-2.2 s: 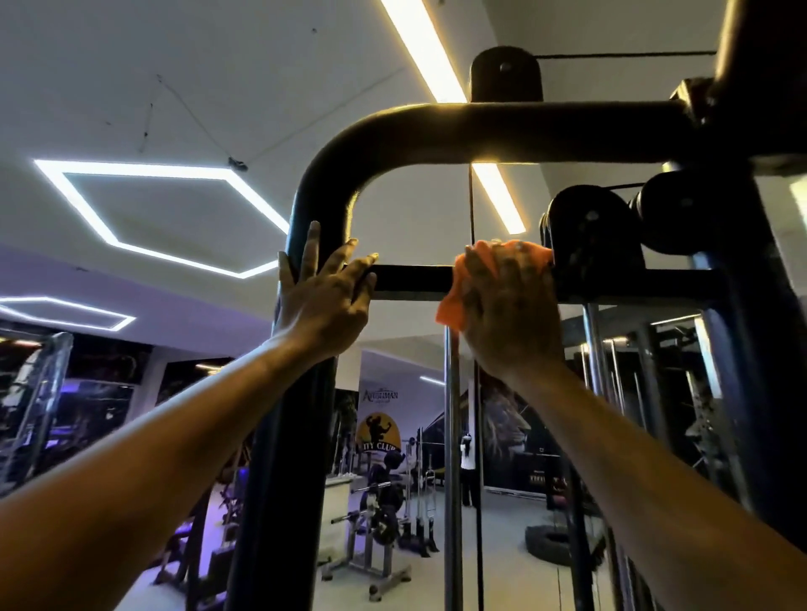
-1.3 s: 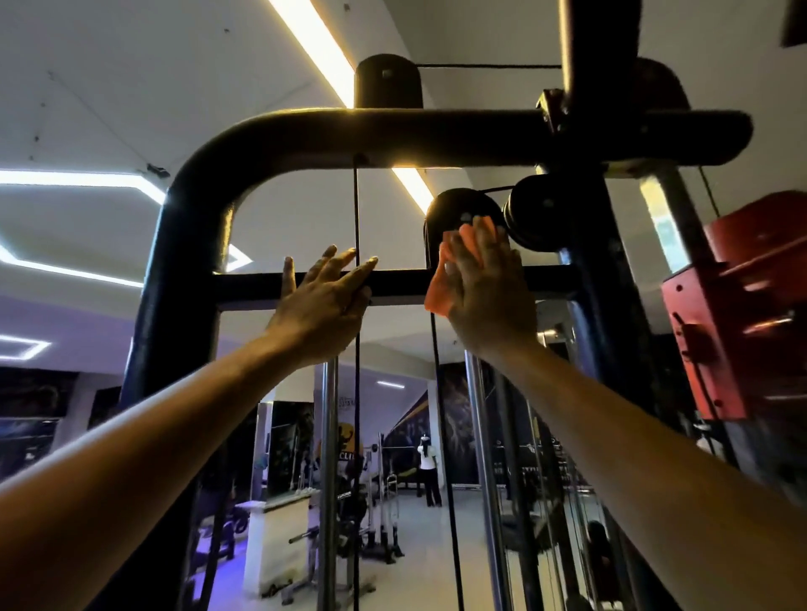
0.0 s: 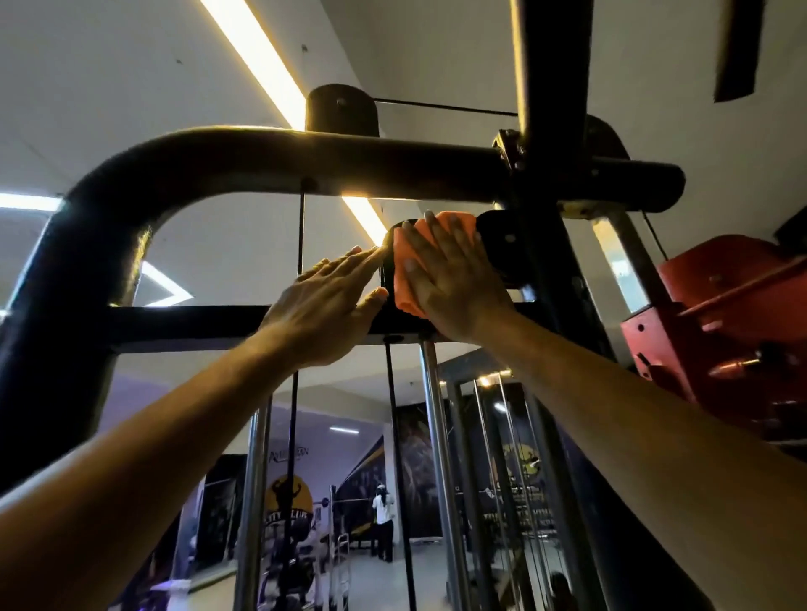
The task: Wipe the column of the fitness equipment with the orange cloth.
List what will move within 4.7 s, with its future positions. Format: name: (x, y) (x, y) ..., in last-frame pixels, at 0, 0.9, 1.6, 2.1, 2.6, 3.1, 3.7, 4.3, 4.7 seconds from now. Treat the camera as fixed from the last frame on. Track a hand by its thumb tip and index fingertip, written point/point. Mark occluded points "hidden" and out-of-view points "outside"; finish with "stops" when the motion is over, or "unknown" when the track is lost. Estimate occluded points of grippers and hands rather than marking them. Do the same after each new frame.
orange cloth: (426, 254) (461, 311) (515, 312) (606, 293) (565, 264) (566, 255) (593, 295) (584, 335) (613, 387)
left hand: (386, 284)/(385, 236) (399, 307)/(400, 260) (458, 332)/(457, 277) (527, 304)/(523, 260) (521, 279)/(516, 233) (527, 285)/(519, 236) (526, 288)/(514, 242) (534, 299)/(518, 253) (535, 328)/(523, 287)
right hand: (403, 286)/(408, 238) (450, 331)/(447, 276) (500, 355)/(489, 291) (574, 313)/(569, 269) (554, 264)/(562, 221) (551, 257)/(559, 209) (568, 292)/(570, 245) (572, 331)/(583, 282) (583, 394)/(593, 337)

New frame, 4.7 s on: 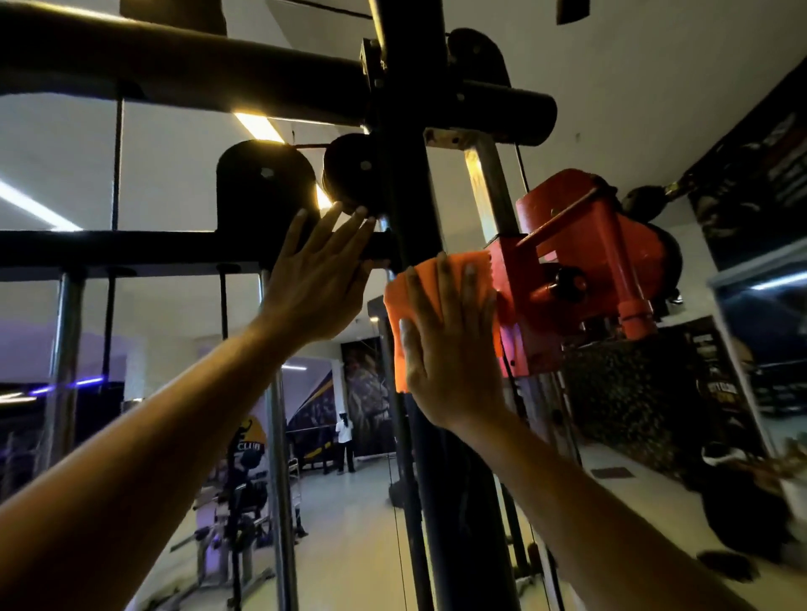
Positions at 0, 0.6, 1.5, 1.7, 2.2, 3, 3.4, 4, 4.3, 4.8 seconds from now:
orange cloth: (435, 312) (436, 353) (445, 412) (453, 430) (465, 503) (463, 512) (475, 565) outside outside outside
left hand: (371, 259)/(370, 218) (371, 298)/(373, 246) (404, 334)/(397, 289) (404, 342)/(391, 304) (412, 378)/(409, 362) (416, 434)/(415, 414) (425, 482)/(420, 458) (436, 561)/(427, 526) (441, 605)/(434, 566) outside
right hand: (409, 319)/(423, 267) (415, 348)/(426, 295) (427, 411)/(440, 354) (433, 438)/(450, 380) (450, 518)/(470, 454) (455, 523)/(477, 460) (464, 562)/(488, 498) outside/(494, 567) outside outside

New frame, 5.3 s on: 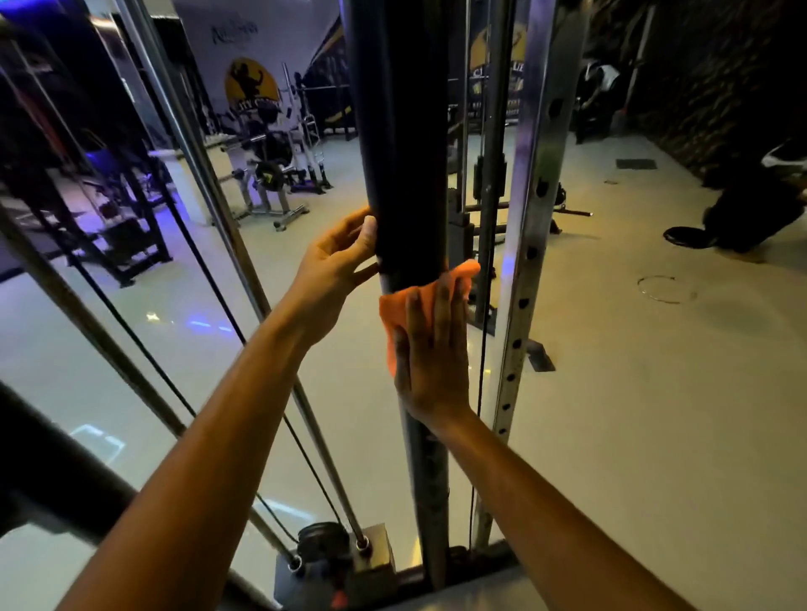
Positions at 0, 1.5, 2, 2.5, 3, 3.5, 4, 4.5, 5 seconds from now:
orange cloth: (421, 311) (418, 395) (420, 397) (427, 402) (427, 407) (423, 430) (432, 449) (437, 473) (434, 486)
left hand: (372, 231)/(382, 216) (382, 310)/(388, 289) (385, 332)/(395, 316) (390, 358)/(398, 344) (393, 377)/(399, 363) (387, 408)/(400, 394) (391, 439)/(403, 416) (391, 453)/(403, 429) (402, 471)/(404, 444)
right hand: (388, 330)/(423, 286) (395, 405)/(427, 378) (398, 409)/(433, 380) (402, 419)/(436, 382) (405, 433)/(433, 392) (407, 441)/(433, 416) (413, 457)/(428, 432) (415, 479)/(431, 459) (412, 492)/(432, 474)

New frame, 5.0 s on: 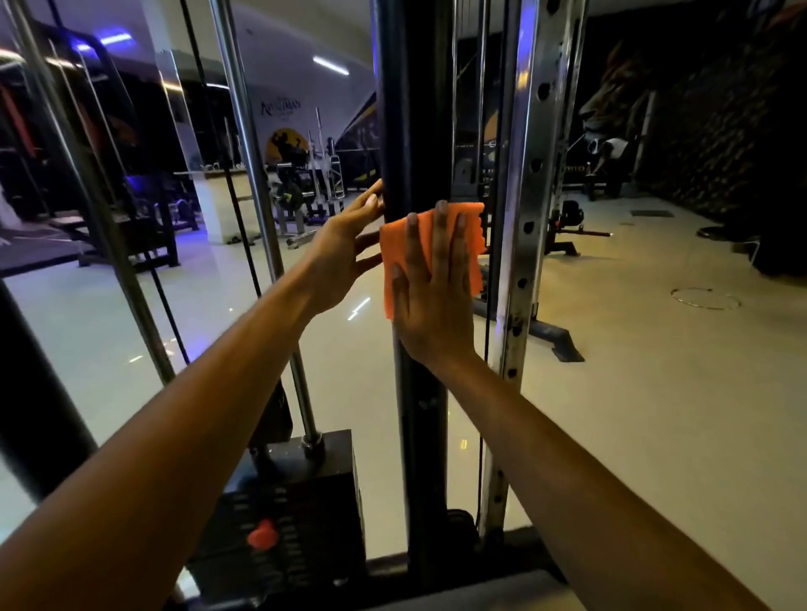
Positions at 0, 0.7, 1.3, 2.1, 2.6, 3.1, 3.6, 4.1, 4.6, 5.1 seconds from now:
orange cloth: (429, 252) (426, 375) (425, 396) (424, 403) (423, 438) (423, 452) (422, 484) (428, 505) (427, 512) (428, 513)
left hand: (377, 205)/(385, 186) (389, 294)/(390, 267) (400, 351)/(395, 325) (393, 370)/(398, 352) (396, 397)/(398, 376) (398, 417)/(402, 397) (397, 433)/(400, 411) (399, 445)/(401, 422) (402, 461)/(405, 442) (403, 468)/(407, 452)
right hand: (392, 267)/(425, 219) (402, 392)/(432, 351) (404, 401)/(441, 368) (403, 416)/(436, 383) (404, 447)/(436, 418) (412, 458)/(443, 427) (408, 486)/(436, 461) (410, 521)/(437, 490) (408, 520)/(440, 492) (407, 526)/(435, 498)

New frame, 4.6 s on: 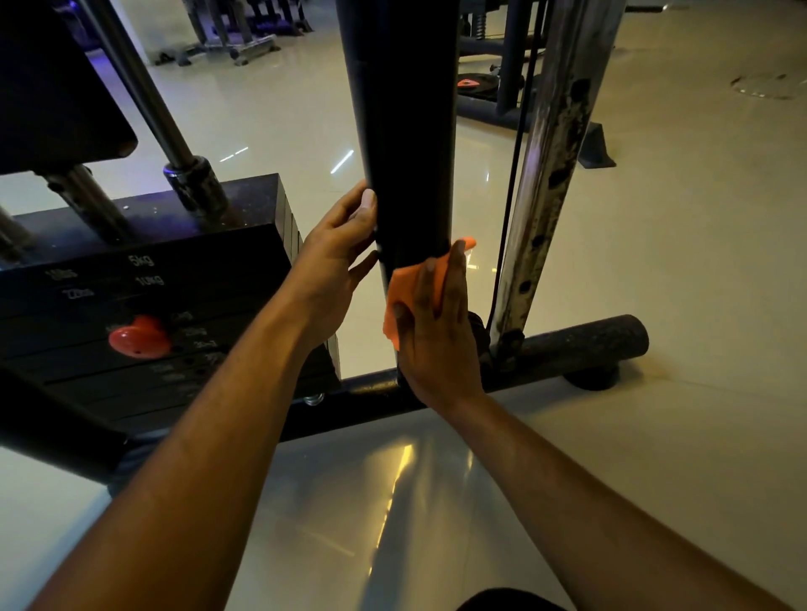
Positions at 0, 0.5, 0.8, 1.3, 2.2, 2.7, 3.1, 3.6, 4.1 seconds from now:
orange cloth: (420, 290) (422, 293) (426, 299) (434, 341) (448, 361) (453, 372) (454, 377) (460, 376) (462, 379)
left hand: (373, 208)/(378, 189) (375, 219)/(384, 204) (381, 240)/(394, 220) (384, 287)/(393, 267) (391, 329)/(394, 311) (393, 333)/(401, 320) (395, 348)/(405, 334) stops
right hand: (391, 308)/(440, 254) (391, 317)/(433, 264) (394, 323)/(429, 283) (410, 367)/(436, 329) (412, 393)/(436, 360) (412, 397)/(448, 364) (408, 398)/(454, 367) (419, 407)/(452, 374) (421, 392)/(462, 364)

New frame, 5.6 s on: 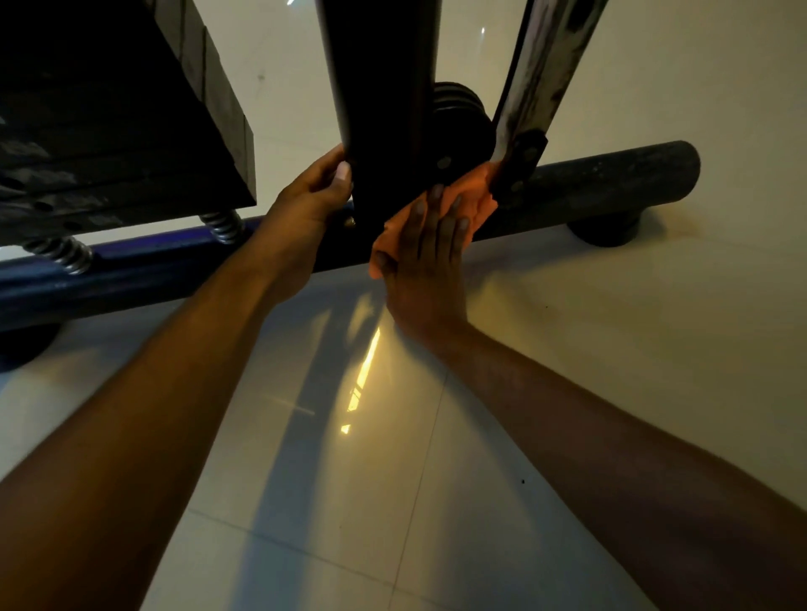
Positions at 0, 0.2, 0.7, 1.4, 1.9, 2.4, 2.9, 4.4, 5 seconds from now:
orange cloth: (438, 214) (432, 207) (456, 219) (458, 226) (463, 241) hidden hidden hidden hidden
left hand: (348, 176)/(361, 154) (352, 177)/(357, 156) (367, 184)/(354, 153) (373, 205)/(362, 168) (372, 247)/(356, 220) unknown
right hand: (382, 251)/(425, 203) (384, 205)/(447, 180) (399, 224)/(460, 200) (444, 263)/(438, 209) (459, 240)/(454, 214) unknown

